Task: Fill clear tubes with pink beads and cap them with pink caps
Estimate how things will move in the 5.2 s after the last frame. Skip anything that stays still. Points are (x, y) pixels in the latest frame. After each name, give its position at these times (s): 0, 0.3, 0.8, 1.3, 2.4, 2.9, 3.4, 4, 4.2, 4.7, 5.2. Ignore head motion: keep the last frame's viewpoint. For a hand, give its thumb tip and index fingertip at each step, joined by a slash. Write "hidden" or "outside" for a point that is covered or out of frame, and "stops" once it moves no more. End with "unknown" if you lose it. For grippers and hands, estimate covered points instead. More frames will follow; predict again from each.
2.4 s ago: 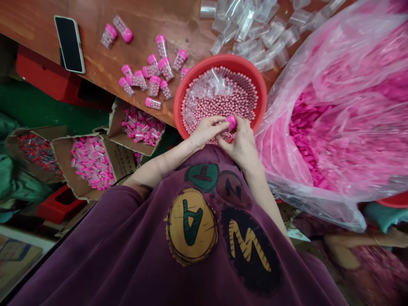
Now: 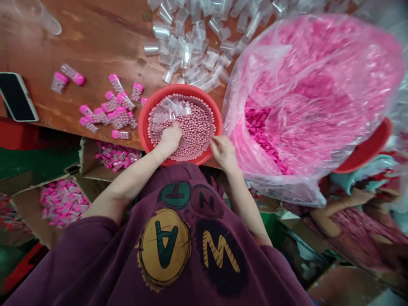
clear plastic tube: (177, 128) (187, 136) (192, 132) (190, 133) (185, 138) (184, 139) (185, 139) (189, 138) (188, 139) (184, 140) (182, 140)
pink cap: hidden hidden hidden hidden (198, 127) (195, 129) (191, 136) (192, 131) (191, 134) (186, 136) (185, 135)
left hand: (173, 134)/(177, 133) (190, 141)/(191, 138) (197, 138)/(197, 127) (197, 135)/(197, 130) (187, 122)/(191, 137) (187, 142)/(185, 139) (192, 136)/(187, 139) (193, 134)/(191, 134) (193, 135)/(191, 135) (190, 133)/(189, 134) (187, 133)/(186, 133)
right hand: (210, 142)/(207, 139) (247, 113)/(243, 114) (248, 118)/(252, 127) unknown

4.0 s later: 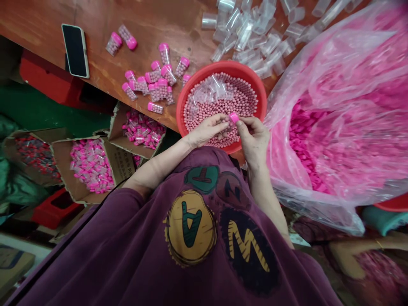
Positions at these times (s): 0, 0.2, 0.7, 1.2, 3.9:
clear plastic tube: (227, 124) (225, 126) (221, 126) (218, 126) hidden
pink cap: (234, 117) (231, 120) (226, 121) (223, 121) hidden
left hand: (234, 121)/(230, 121) (232, 122)/(229, 123) (231, 118)/(228, 121) (227, 119)/(224, 120) (216, 128)/(215, 123)
right hand: (235, 120)/(233, 119) (233, 122)/(231, 124) (231, 132)/(229, 119) (238, 129)/(251, 115) (208, 129)/(203, 125)

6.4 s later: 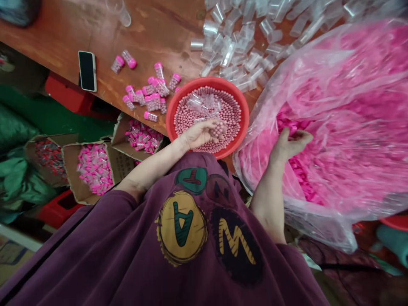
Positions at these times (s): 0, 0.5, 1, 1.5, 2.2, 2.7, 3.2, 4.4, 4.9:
clear plastic tube: (217, 129) (212, 130) (210, 132) (211, 137) (212, 139) (204, 145) hidden (149, 101) (149, 101)
pink cap: hidden (219, 124) (217, 128) (215, 133) (215, 134) (205, 138) hidden (149, 94) (149, 94)
clear plastic tube: hidden hidden hidden hidden hidden hidden (206, 118) (207, 132) (216, 128)
left hand: (218, 126)/(228, 121) (220, 126)/(222, 126) (221, 130)/(221, 128) (221, 133)/(221, 135) (222, 134)/(219, 136) (209, 140)/(206, 143) unknown

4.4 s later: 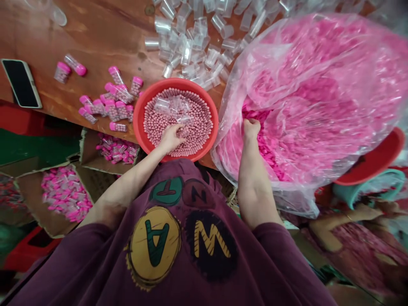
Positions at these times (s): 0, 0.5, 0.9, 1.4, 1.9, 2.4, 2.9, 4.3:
pink cap: hidden hidden hidden (191, 123) (190, 125) (188, 127) (188, 130) (186, 135)
left hand: (183, 140)/(184, 129) (187, 132)/(194, 125) (184, 119)/(195, 129) (184, 133)/(190, 126) (186, 126)/(193, 127) (189, 128)/(191, 129) (189, 130)/(189, 134) (191, 137)/(191, 136)

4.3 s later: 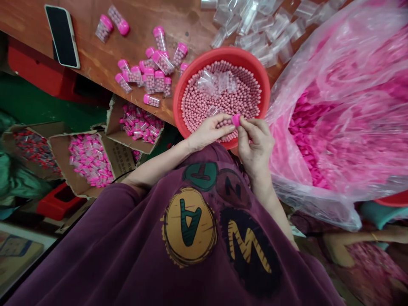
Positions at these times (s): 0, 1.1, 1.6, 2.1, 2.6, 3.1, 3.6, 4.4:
clear plastic tube: (226, 124) (224, 129) (222, 128) (223, 131) (220, 132) (221, 129) (222, 128) (159, 85)
pink cap: (236, 121) (230, 123) (227, 124) (228, 125) (225, 128) (229, 126) (227, 123) (160, 80)
left hand: (240, 124)/(237, 123) (234, 138)/(228, 127) (227, 130)/(223, 130) (233, 138)/(229, 130) (233, 138)/(228, 133) (232, 133)/(228, 131) (234, 130)/(226, 132) (177, 92)/(172, 80)
right hand: (239, 127)/(233, 117) (232, 127)/(228, 122) (231, 130)/(225, 122) (232, 129)/(226, 124) (232, 138)/(223, 126) (233, 130)/(243, 115) (214, 135)/(223, 115) (212, 121)/(217, 106)

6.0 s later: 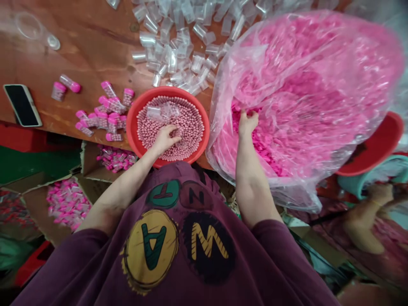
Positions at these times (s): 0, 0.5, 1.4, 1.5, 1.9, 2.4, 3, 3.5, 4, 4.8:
clear plastic tube: (176, 133) (181, 136) (175, 140) (174, 141) (174, 141) (171, 144) (172, 141) (171, 144) (174, 143) (166, 146)
pink cap: hidden (254, 129) (183, 129) (179, 134) (176, 135) (173, 139) (172, 134) (173, 138) (177, 138) (166, 140)
left hand: (180, 137)/(180, 131) (183, 134)/(184, 133) (174, 131)/(179, 135) (174, 130)/(179, 135) (174, 130)/(178, 136) (174, 134)/(173, 140) (175, 137)/(176, 137) (178, 136)/(179, 139) (178, 137)/(179, 138) (168, 139)/(167, 145)
right hand: (246, 110)/(246, 109) (244, 124)/(249, 123) (183, 133)/(183, 123) (181, 134)/(179, 127) (175, 137)/(175, 131) (173, 140)/(173, 136) (173, 136)/(172, 132) (175, 146)/(171, 138) (168, 150)/(174, 135) (164, 153)/(165, 140)

